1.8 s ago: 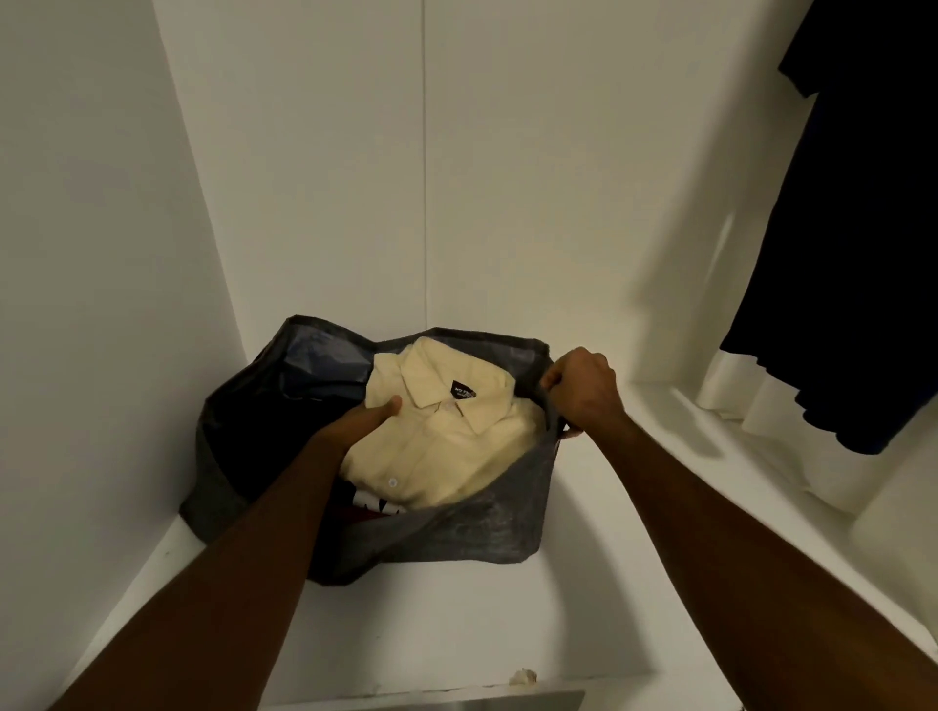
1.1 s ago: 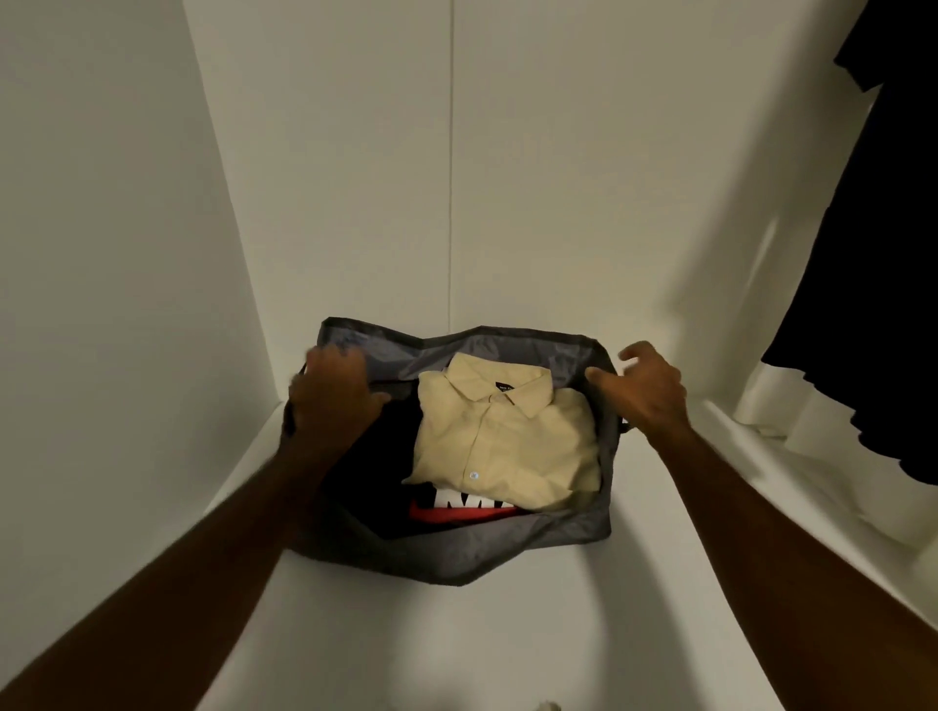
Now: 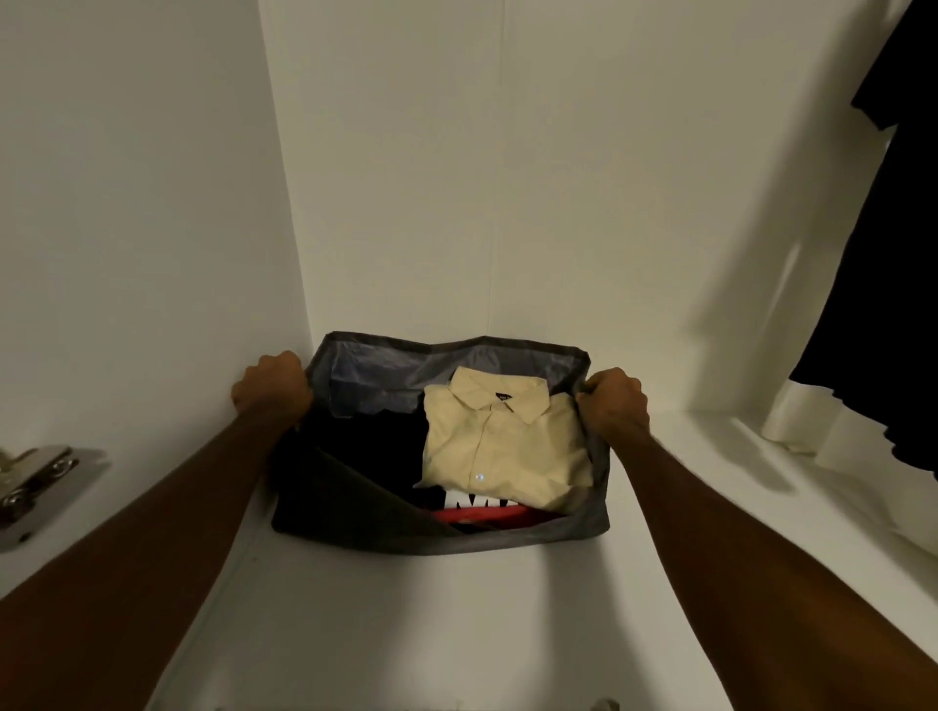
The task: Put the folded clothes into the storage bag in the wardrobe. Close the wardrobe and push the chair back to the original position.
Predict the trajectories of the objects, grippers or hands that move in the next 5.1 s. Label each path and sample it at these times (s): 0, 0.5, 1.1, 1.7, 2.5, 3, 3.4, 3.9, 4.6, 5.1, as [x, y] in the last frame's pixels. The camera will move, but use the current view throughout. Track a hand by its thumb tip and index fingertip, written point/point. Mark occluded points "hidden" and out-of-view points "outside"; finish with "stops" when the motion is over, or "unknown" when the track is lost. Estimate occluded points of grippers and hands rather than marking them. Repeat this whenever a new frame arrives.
gray fabric storage bag: [444, 447] [634, 480] stops
plain light wood wardrobe door: hidden outside outside outside outside outside [242, 605] [326, 433] [302, 371] [281, 434]
left hand: [299, 381]/[285, 376] [400, 390]/[392, 408] [502, 709]/outside unknown
right hand: [578, 393]/[584, 389] [551, 407]/[551, 400] [593, 680]/[599, 695] unknown

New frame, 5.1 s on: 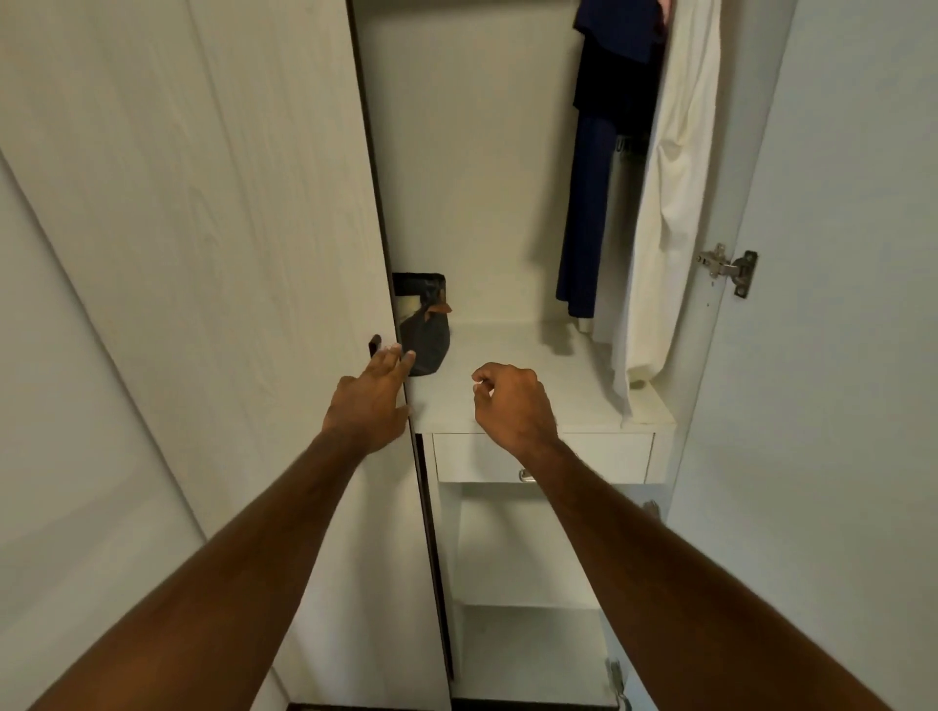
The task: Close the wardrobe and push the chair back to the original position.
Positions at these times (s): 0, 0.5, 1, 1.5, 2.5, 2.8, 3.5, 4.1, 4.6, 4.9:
plain light wood wardrobe door: [242, 308] [289, 324] [289, 324] [289, 324] [289, 324] [289, 324] [262, 313] [264, 324] [258, 336] [258, 324]
light wood wardrobe door with paper notice: [835, 352] [835, 352] [835, 352] [894, 325] [607, 342] [597, 317] [587, 300] [582, 303] stops
left hand: [412, 405]/[408, 348] [559, 471]/[547, 446] outside/[908, 624] outside [369, 555]/[376, 574] [357, 470]/[367, 485] [382, 375]/[373, 383] [404, 358]/[384, 366] [391, 363]/[378, 379] [370, 349]/[379, 372]
right hand: [479, 385]/[477, 374] [613, 455]/[598, 432] outside outside [497, 501]/[473, 521] [445, 438]/[432, 466] [417, 358]/[411, 386] stops

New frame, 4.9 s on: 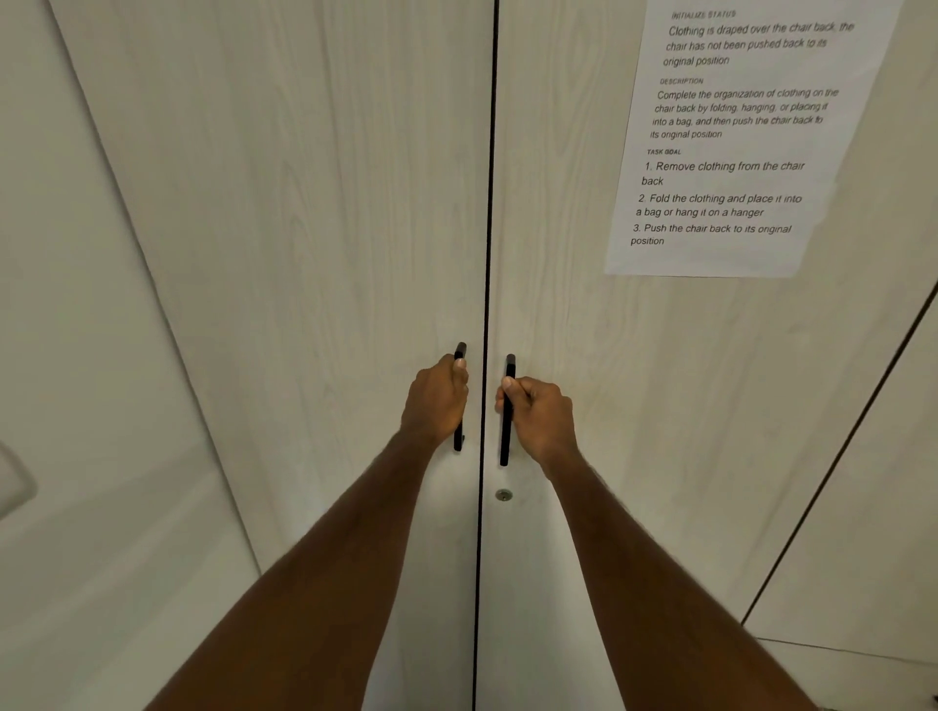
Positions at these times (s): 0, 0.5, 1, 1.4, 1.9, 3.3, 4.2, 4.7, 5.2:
plain light wood wardrobe door: [325, 315] [327, 319] [323, 323] [330, 324] [335, 397] hidden hidden hidden hidden
light wood wardrobe door with paper notice: [689, 330] [680, 341] [678, 338] [678, 339] [611, 410] hidden hidden hidden hidden
left hand: [456, 356]/[460, 381] [460, 354]/[463, 383] [454, 364]/[460, 391] [463, 353]/[463, 381] [367, 507]/[370, 522] unknown
right hand: [508, 375]/[499, 406] [510, 371]/[498, 402] [509, 374]/[498, 404] [512, 364]/[503, 396] [442, 515]/[427, 517] unknown

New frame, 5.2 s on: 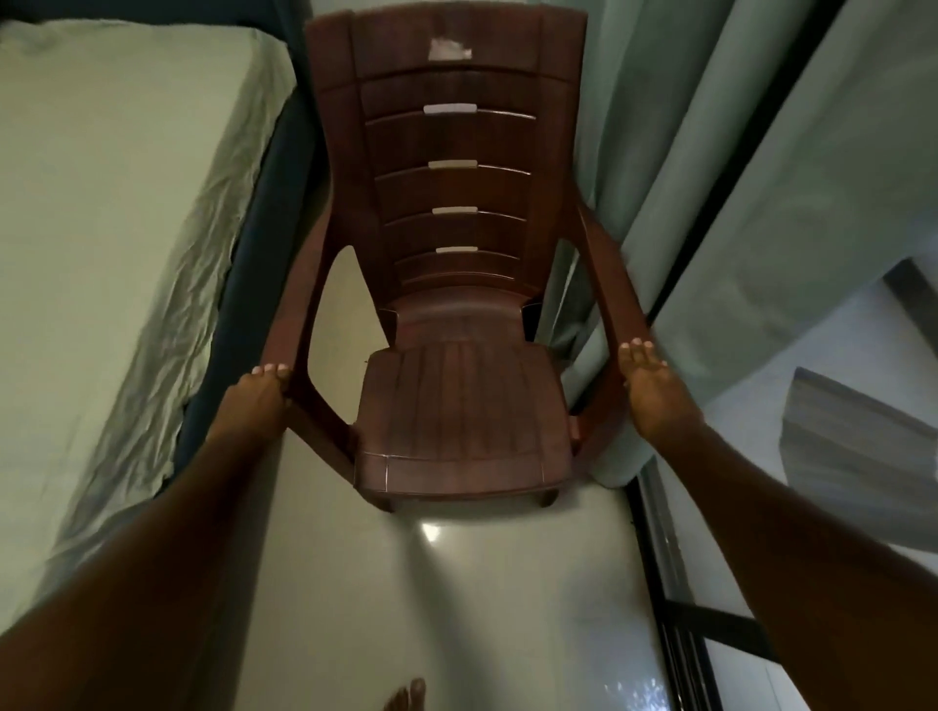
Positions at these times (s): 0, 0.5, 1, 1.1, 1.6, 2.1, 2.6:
maroon plastic armchair: [457, 323] [402, 218] [398, 124] [397, 108] [393, 50] [391, 31] [388, 27]
left hand: [287, 398]/[281, 374] [261, 273]/[259, 257] [271, 169]/[272, 161] [272, 148]/[274, 144] [283, 77]/[285, 76] [291, 59]/[294, 42] [298, 61]/[296, 30]
right hand: [641, 376]/[636, 339] [557, 281]/[563, 240] [527, 179]/[531, 149] [518, 162]/[524, 129] [504, 101]/[508, 74] [490, 76]/[497, 44] [483, 73]/[493, 37]

